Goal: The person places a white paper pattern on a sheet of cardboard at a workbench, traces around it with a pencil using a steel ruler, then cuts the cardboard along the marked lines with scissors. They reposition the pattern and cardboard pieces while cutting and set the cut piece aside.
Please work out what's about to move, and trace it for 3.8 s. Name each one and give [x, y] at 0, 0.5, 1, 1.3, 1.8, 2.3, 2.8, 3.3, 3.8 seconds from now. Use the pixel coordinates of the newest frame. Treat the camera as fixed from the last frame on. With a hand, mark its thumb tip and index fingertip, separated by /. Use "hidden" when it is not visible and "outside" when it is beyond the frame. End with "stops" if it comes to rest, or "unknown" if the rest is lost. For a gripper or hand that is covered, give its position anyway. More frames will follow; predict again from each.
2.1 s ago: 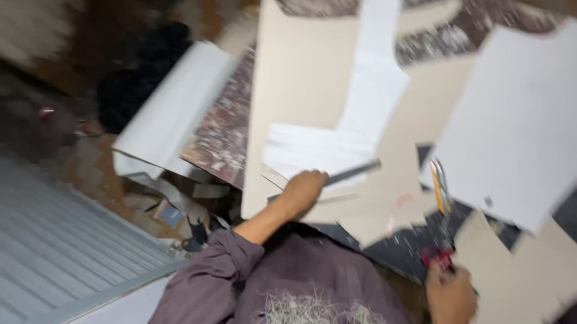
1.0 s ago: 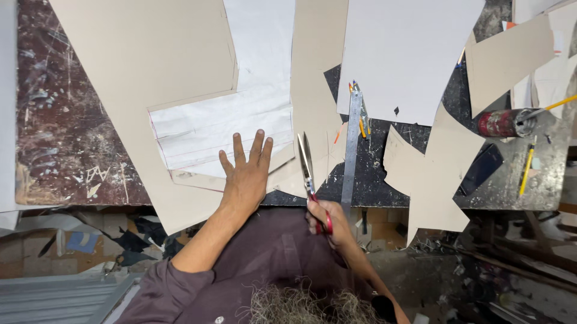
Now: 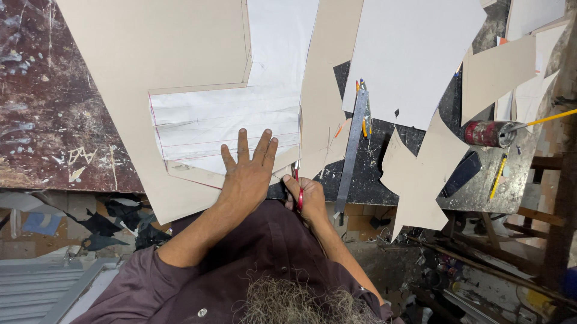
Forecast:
red-handled scissors: [297, 173] [298, 185] [300, 179] [312, 146] [314, 160] [321, 161] [316, 168] [313, 178] [312, 182]
L-shaped white pattern on cardboard backing: [266, 99] [266, 99] [266, 99] [266, 99] [270, 107] [287, 103] [198, 45] [228, 63] [226, 61]
left hand: [258, 175]/[271, 140] [258, 186]/[273, 149] [262, 190]/[273, 152] [275, 193]/[278, 147] [153, 131]/[137, 125] [185, 148]/[184, 144] [239, 162]/[239, 160] [200, 92]/[172, 51] [256, 115]/[294, 107]
right hand: [287, 175]/[291, 192] [287, 170]/[289, 185] [291, 165]/[288, 172] [305, 158]/[302, 165] [305, 173]/[304, 181] [312, 175]/[309, 180] [306, 185]/[304, 193] [303, 194]/[302, 203] [301, 198]/[299, 207]

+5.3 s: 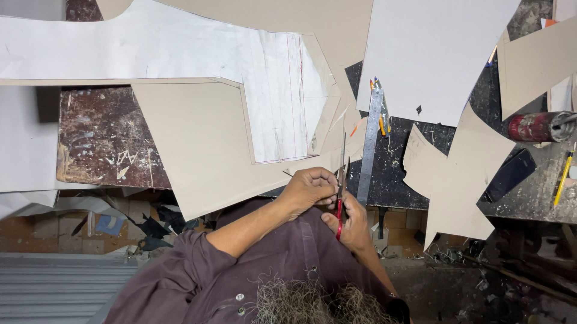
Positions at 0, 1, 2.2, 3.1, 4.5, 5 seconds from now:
red-handled scissors: [341, 184] [331, 201] [298, 184] [294, 181] [319, 206] [353, 193]
left hand: [336, 189]/[336, 186] [266, 87]/[271, 62] [274, 127]/[268, 52] stops
right hand: [322, 214]/[330, 195] [340, 228]/[343, 244] [295, 213]/[299, 219] [291, 208]/[298, 218] [325, 236]/[329, 243] [350, 219]/[349, 223]

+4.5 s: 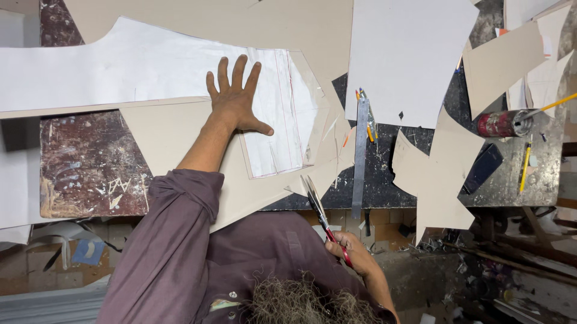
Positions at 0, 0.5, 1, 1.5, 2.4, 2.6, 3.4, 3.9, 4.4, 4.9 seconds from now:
red-handled scissors: [322, 216] [349, 199] [418, 157] [424, 161] stops
L-shaped white pattern on cardboard backing: [239, 74] [240, 74] [319, 89] stops
large white pattern sheet with handwriting: [410, 40] [410, 40] [410, 40] [428, 25] outside outside [158, 119] [155, 113] stops
jagged star-shaped cardboard offcut: [437, 173] [437, 173] [457, 163] [466, 138] [489, 136] stops
curved cardboard panel: [500, 63] [500, 63] [500, 63] [518, 53] hidden hidden [565, 57] stops
left hand: [269, 139]/[258, 65] [269, 139]/[257, 65] [275, 151]/[271, 134] [249, 198]/[246, 190] [161, 162]/[109, 135] [44, 158]/outside [60, 145]/[37, 144] [52, 135]/[21, 133] [56, 132]/[30, 137] [56, 131]/[31, 135]
right hand: [325, 243]/[329, 248] [347, 224]/[347, 228] [401, 164]/[414, 154] [391, 96]/[445, 83] outside [412, 16]/[414, 6] [280, 103]/[293, 69] [269, 106]/[284, 72] [271, 107]/[292, 71] [271, 107]/[291, 71]

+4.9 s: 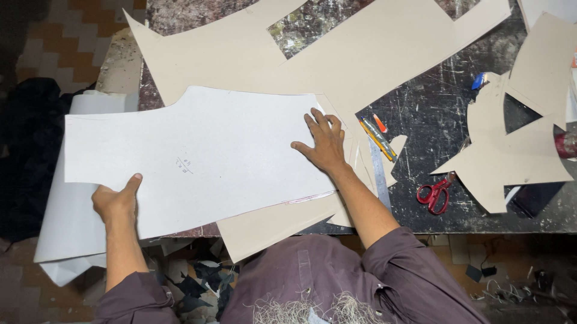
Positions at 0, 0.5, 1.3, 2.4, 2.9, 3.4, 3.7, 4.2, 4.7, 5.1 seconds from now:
large white pattern sheet with handwriting: [204, 157] [204, 159] [206, 159] [227, 158] [221, 160] [211, 160] stops
bunch of pens and pencils: [379, 140] [379, 140] [379, 140] [381, 139] [364, 166] [355, 154] [345, 155] [345, 174] [339, 154] [325, 111]
left hand: [140, 178]/[125, 182] [141, 178]/[125, 177] [139, 179]/[120, 182] [332, 187]/[319, 138] [333, 187]/[320, 134] [332, 185]/[321, 134] stops
right hand: [292, 148]/[308, 119] [292, 148]/[307, 119] [293, 148]/[307, 119] [385, 150]/[393, 136] [352, 160]/[350, 156] [353, 157]/[358, 151] [343, 157]/[346, 145] [346, 177]/[346, 173] [344, 158]/[342, 147] [326, 113]/[326, 104]

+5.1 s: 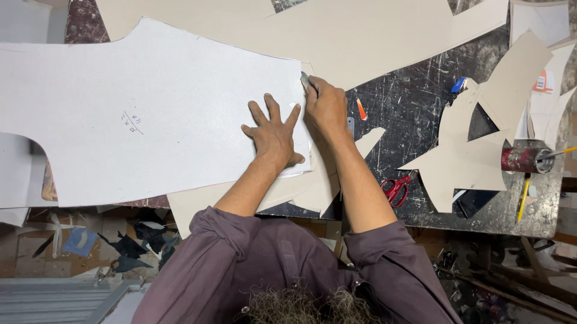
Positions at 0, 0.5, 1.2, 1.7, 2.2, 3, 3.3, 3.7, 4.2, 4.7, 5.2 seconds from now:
red-handled scissors: [404, 181] [404, 181] [404, 181] [404, 181] [404, 181] [407, 186] [408, 186] [370, 221] [334, 216] [335, 216] [302, 212]
L-shaped white pattern on cardboard backing: [312, 111] [312, 111] [312, 111] [312, 111] [312, 111] [312, 111] [312, 111] [312, 111] [312, 111] [312, 111] [240, 86]
large white pattern sheet with handwriting: [165, 117] [165, 117] [167, 134] [163, 134] [390, 78] [403, 90] stops
bunch of pens and pencils: [309, 86] [313, 155] [309, 146] [291, 128] [440, 125] [403, 122] stops
left hand: [301, 164]/[298, 107] [281, 152]/[268, 122] [271, 139]/[257, 117] [265, 131]/[254, 110] [278, 200]/[290, 187] [283, 186]/[291, 178] [284, 182]/[285, 178] [253, 173]/[255, 170] outside [295, 214]/[297, 168] [273, 120]/[275, 97]
right hand: [310, 89]/[311, 78] [309, 171]/[309, 160] [298, 158]/[298, 159] [285, 146]/[288, 140] [415, 125]/[421, 118] [389, 183]/[406, 186] [389, 189]/[410, 185] [360, 237]/[354, 225] [331, 235]/[332, 232] [332, 235]/[336, 250] [304, 234]/[304, 245]

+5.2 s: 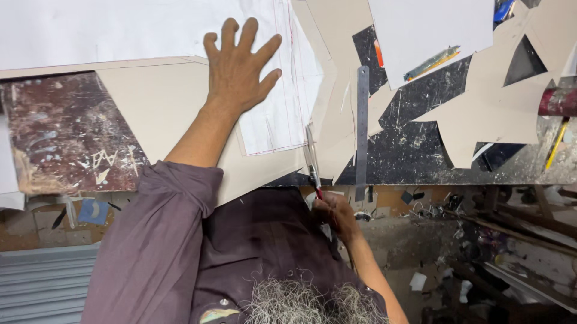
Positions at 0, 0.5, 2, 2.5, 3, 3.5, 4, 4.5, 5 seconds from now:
red-handled scissors: [315, 176] [309, 168] [380, 120] stops
jagged star-shaped cardboard offcut: [482, 110] [482, 110] [482, 110] [530, 92] [466, 85] [477, 86] stops
small blue stapler: [503, 9] [503, 9] [503, 9] [503, 9] [503, 9] [503, 9] outside [474, 7] [474, 7]
left hand: [275, 72]/[276, 41] [273, 74]/[275, 42] [309, 112]/[295, 80] [310, 112]/[297, 82] [314, 109]/[300, 79] [315, 110]/[300, 79] [317, 110]/[301, 81] [306, 114]/[290, 88] [299, 113]/[282, 85]
right hand: [318, 200]/[318, 210] [314, 195]/[303, 200] [466, 146]/[493, 145] [535, 122]/[538, 116] [496, 52]/[502, 44] [521, 9]/outside outside [562, 29]/outside outside

